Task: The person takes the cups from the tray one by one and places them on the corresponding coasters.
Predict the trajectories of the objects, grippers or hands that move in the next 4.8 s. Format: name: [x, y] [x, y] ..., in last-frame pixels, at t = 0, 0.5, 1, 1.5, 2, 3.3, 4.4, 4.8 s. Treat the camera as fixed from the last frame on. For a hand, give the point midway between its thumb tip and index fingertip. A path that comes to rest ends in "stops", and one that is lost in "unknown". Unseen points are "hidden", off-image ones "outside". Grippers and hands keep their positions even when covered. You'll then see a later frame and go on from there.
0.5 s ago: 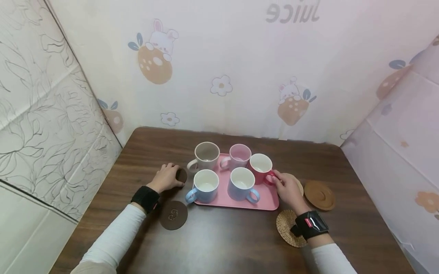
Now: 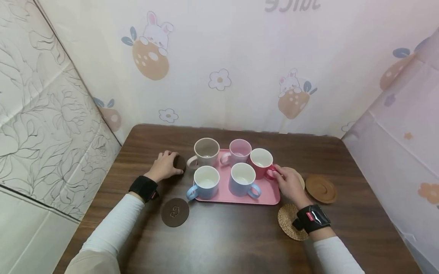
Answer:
dark brown wooden coaster: [176, 163] [172, 146] [170, 140] [176, 140] stops
left hand: [186, 163] [180, 145] [181, 138] [184, 141] [184, 141] [177, 179] [190, 212] [190, 212]

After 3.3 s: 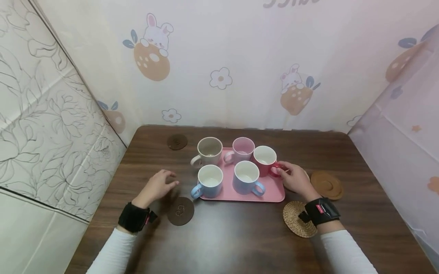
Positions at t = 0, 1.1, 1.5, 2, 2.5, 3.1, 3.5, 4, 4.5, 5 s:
flat dark brown embossed coaster: [180, 211] [182, 210] [182, 210] [181, 207] [172, 179] [179, 151] [188, 138] [201, 134] [204, 137] [204, 138]
left hand: [183, 180] [196, 212] [196, 212] [193, 207] [183, 177] [189, 151] [198, 138] [211, 135] stops

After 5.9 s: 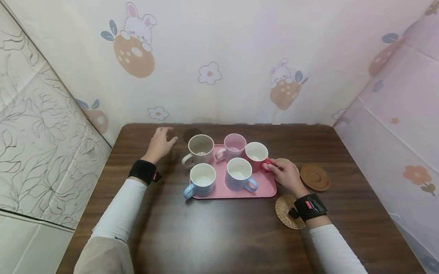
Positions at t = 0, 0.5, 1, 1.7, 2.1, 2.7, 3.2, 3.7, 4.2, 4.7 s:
plain beige coaster: [286, 169] [286, 169] [286, 169] [286, 169] [286, 169] [284, 171] [283, 171] [285, 163] [282, 147] [260, 129]
left hand: [180, 133] [183, 146] [192, 158] stops
right hand: [276, 164] [276, 164] [277, 164] [279, 161] [283, 163] [286, 171] [287, 171] [292, 164] [288, 149] [269, 131]

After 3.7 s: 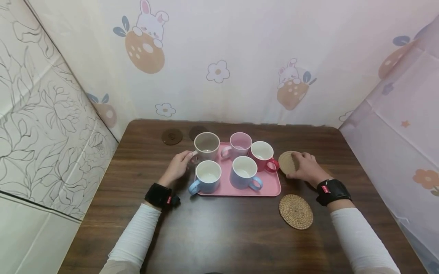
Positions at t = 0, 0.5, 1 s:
plain beige coaster: [290, 164] [288, 147] [267, 129]
right hand: [297, 164] [294, 150] [275, 131]

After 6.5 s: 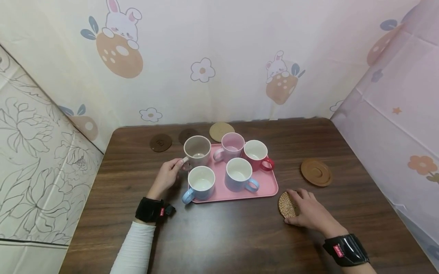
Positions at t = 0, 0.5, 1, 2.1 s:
woven rattan coaster: [293, 207] [295, 205] [300, 190] [272, 130]
right hand: [293, 207] [295, 206] [302, 189] [275, 130]

